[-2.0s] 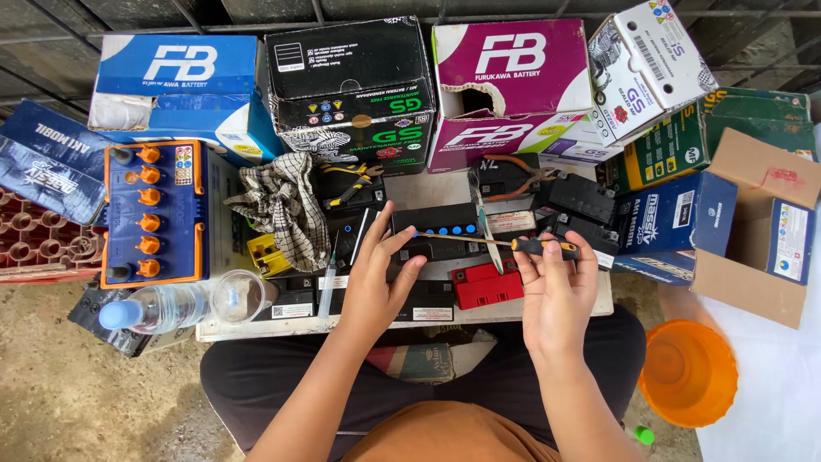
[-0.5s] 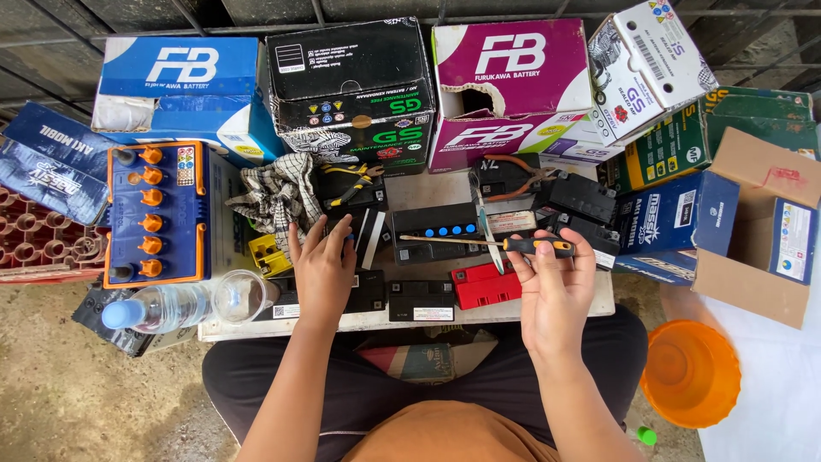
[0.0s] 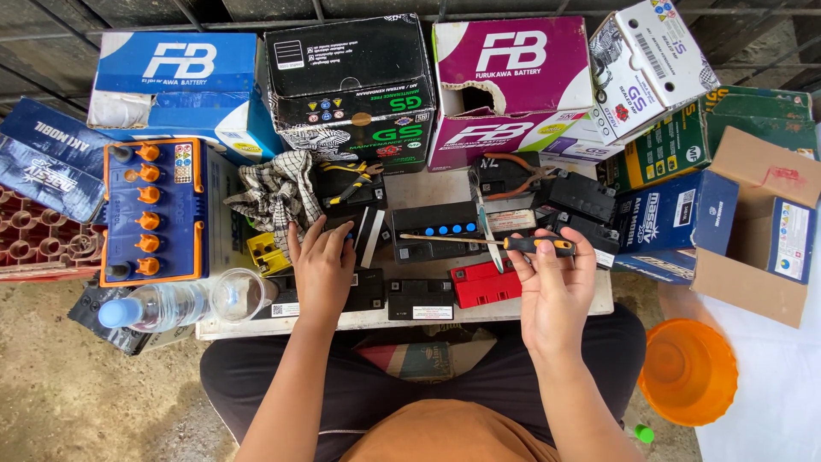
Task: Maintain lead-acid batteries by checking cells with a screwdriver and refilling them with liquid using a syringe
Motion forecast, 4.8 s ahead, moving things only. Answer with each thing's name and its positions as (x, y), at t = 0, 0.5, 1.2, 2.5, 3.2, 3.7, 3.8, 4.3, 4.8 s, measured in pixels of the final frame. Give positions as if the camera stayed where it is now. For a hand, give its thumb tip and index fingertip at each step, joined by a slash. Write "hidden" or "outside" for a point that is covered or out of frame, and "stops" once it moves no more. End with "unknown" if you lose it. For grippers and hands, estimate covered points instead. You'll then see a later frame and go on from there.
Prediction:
screwdriver with black and orange handle: (500, 243) (501, 241) (538, 235) (537, 230) (534, 232) (519, 238) stops
left hand: (348, 239)/(350, 223) (347, 237)/(348, 219) (436, 255)/(402, 204) (426, 251)/(430, 226) (428, 252)/(435, 227) (427, 250)/(431, 224) (428, 249)/(429, 223) (424, 243)/(425, 227) (415, 239)/(420, 229)
right hand: (547, 246)/(565, 232) (548, 246)/(567, 232) (587, 235)/(625, 210) (587, 229)/(627, 201) (586, 230)/(612, 210) (565, 239)/(582, 223) (563, 238)/(581, 224) (564, 239)/(581, 224) (572, 241)/(593, 225)

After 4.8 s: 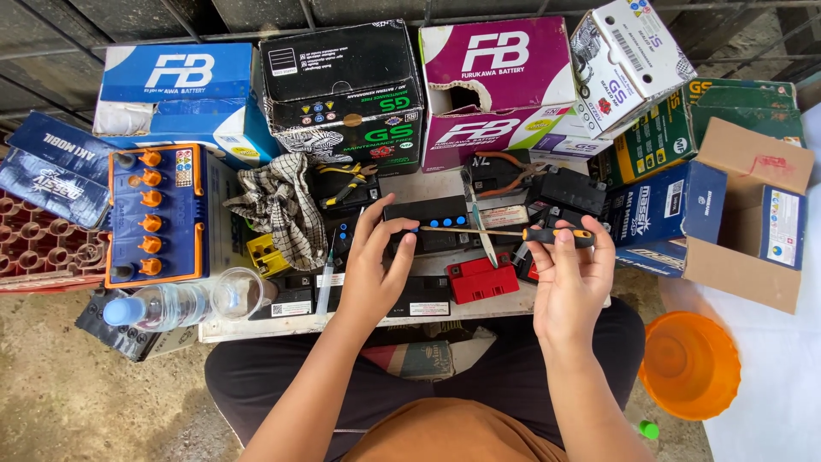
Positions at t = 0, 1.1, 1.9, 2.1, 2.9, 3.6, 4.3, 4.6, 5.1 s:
screwdriver with black and orange handle: (518, 234) (518, 234) (519, 234) (519, 233) (523, 234) (543, 235) (535, 240) (542, 231) (544, 228)
left hand: (412, 234)/(417, 224) (345, 218)/(348, 202) (347, 229)/(351, 194) (348, 226)/(353, 195) (348, 227)/(350, 194) (447, 249)/(419, 201) (444, 264)/(423, 208) (445, 262)/(427, 208) (445, 257)/(436, 224)
right hand: (568, 234)/(588, 218) (568, 236)/(587, 222) (569, 237)/(588, 222) (569, 236)/(590, 221) (572, 238)/(596, 223) (584, 247)/(633, 220) (569, 257)/(624, 228) (582, 242)/(636, 211) (588, 239)/(637, 207)

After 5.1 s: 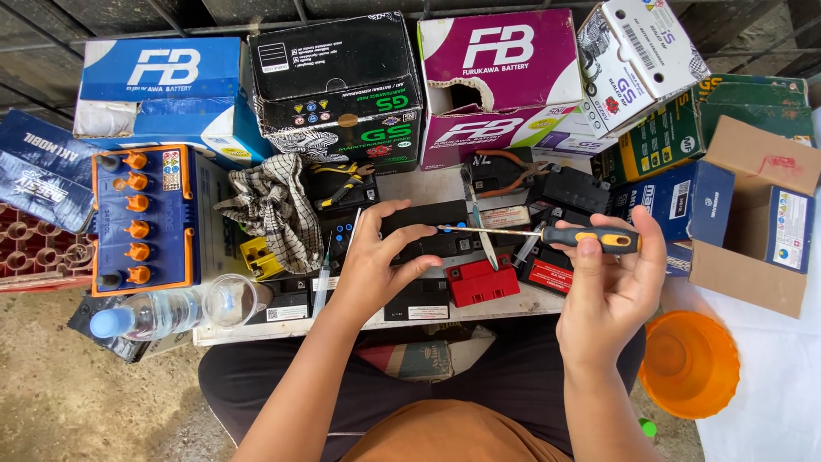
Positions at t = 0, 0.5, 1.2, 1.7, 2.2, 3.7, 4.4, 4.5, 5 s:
screwdriver with black and orange handle: (540, 234) (540, 234) (539, 235) (531, 236) (525, 236) (512, 237) (504, 242) stops
left hand: (440, 263)/(430, 230) (438, 262)/(430, 230) (438, 257)/(434, 226) (439, 256)/(433, 224) (436, 256)/(430, 224) (407, 238)/(411, 229) (413, 235)/(413, 227) (409, 232)/(411, 225) (338, 215)/(341, 208)
right hand: (586, 245)/(635, 211) (585, 244)/(635, 211) (598, 239)/(629, 218) (585, 238)/(604, 223) (576, 238)/(594, 224) (563, 238)/(581, 223) (555, 241)/(566, 230) stops

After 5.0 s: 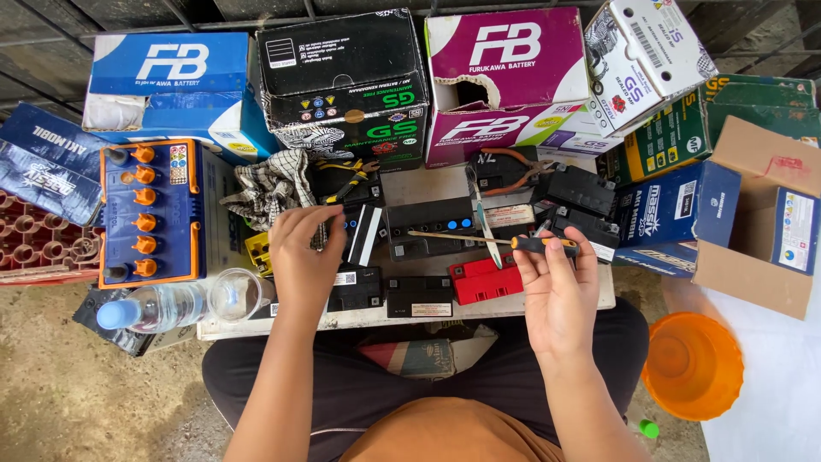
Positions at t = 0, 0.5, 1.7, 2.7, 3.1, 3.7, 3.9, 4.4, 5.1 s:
screwdriver with black and orange handle: (505, 241) (506, 240) (508, 241) (509, 239) (510, 240) (531, 232) (560, 226) (571, 224) (564, 217)
left hand: (340, 215)/(342, 208) (342, 239)/(346, 219) (344, 237)/(343, 217) (333, 269)/(320, 229) (341, 267)/(319, 229) (380, 252)/(352, 219) (428, 259)/(400, 216) (466, 248)/(436, 197) (466, 255)/(452, 226)
right hand: (557, 240)/(570, 229) (559, 240)/(571, 228) (560, 240)/(573, 229) (561, 240)/(575, 229) (561, 241)/(575, 230) (592, 236)/(612, 219) (619, 235)/(651, 213) (620, 231)/(671, 200) (606, 217)/(669, 174)

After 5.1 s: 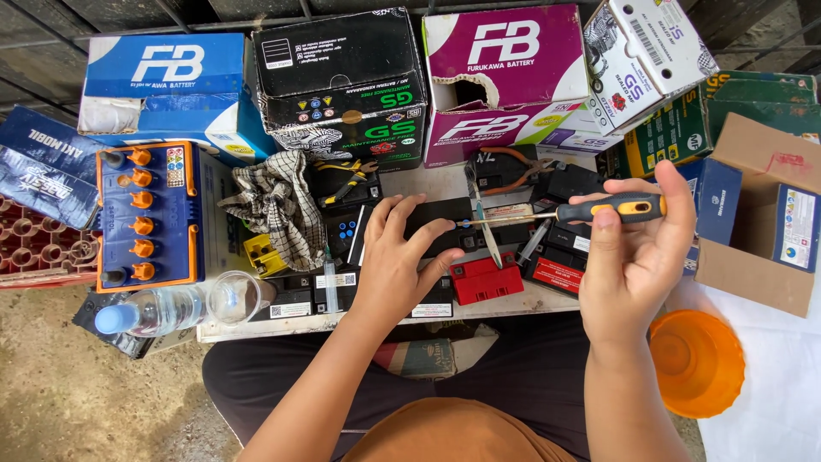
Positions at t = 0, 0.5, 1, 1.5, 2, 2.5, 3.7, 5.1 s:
screwdriver with black and orange handle: (561, 214) (567, 210) (565, 214) (565, 222) (549, 232) (540, 236) (521, 244) (520, 243)
left hand: (463, 253)/(449, 224) (462, 251)/(449, 223) (462, 251)/(450, 222) (461, 252)/(448, 225) (461, 250)/(450, 221) (460, 251)/(447, 223) (343, 241)/(343, 225) (348, 242)/(349, 237)
right hand: (603, 214)/(665, 170) (614, 207)/(675, 168) (614, 212)/(670, 174) (615, 220)/(668, 187) (607, 230)/(631, 212) (598, 237)/(613, 222) (577, 237)/(593, 220) (575, 238)/(591, 222)

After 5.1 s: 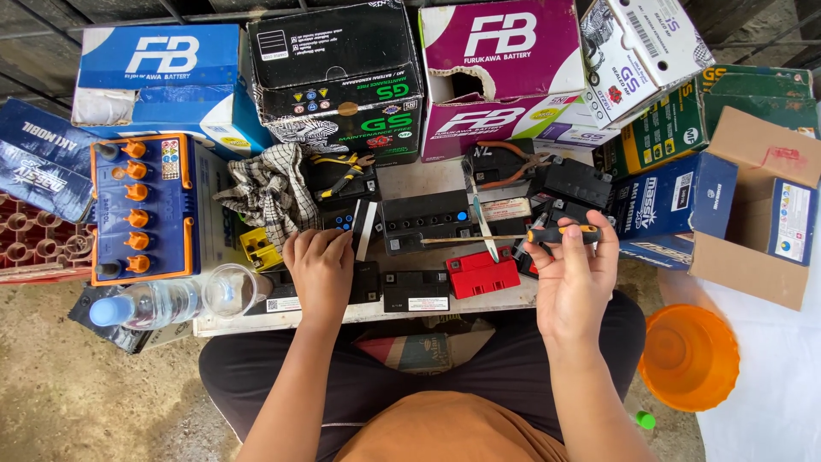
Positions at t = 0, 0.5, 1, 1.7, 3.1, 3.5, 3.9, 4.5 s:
screwdriver with black and orange handle: (521, 236) (520, 237) (549, 237) (584, 236) (588, 215) (583, 215) stops
left hand: (348, 236)/(349, 232) (343, 237)/(342, 223) (369, 231)/(356, 211) (465, 245)/(451, 200) (468, 246)/(462, 215) stops
right hand: (577, 230)/(593, 214) (577, 230)/(593, 215) (616, 239)/(640, 222) (635, 251)/(701, 228) (645, 210)/(716, 183) (642, 217)/(697, 190) (641, 217)/(686, 191) (643, 221)/(691, 196)

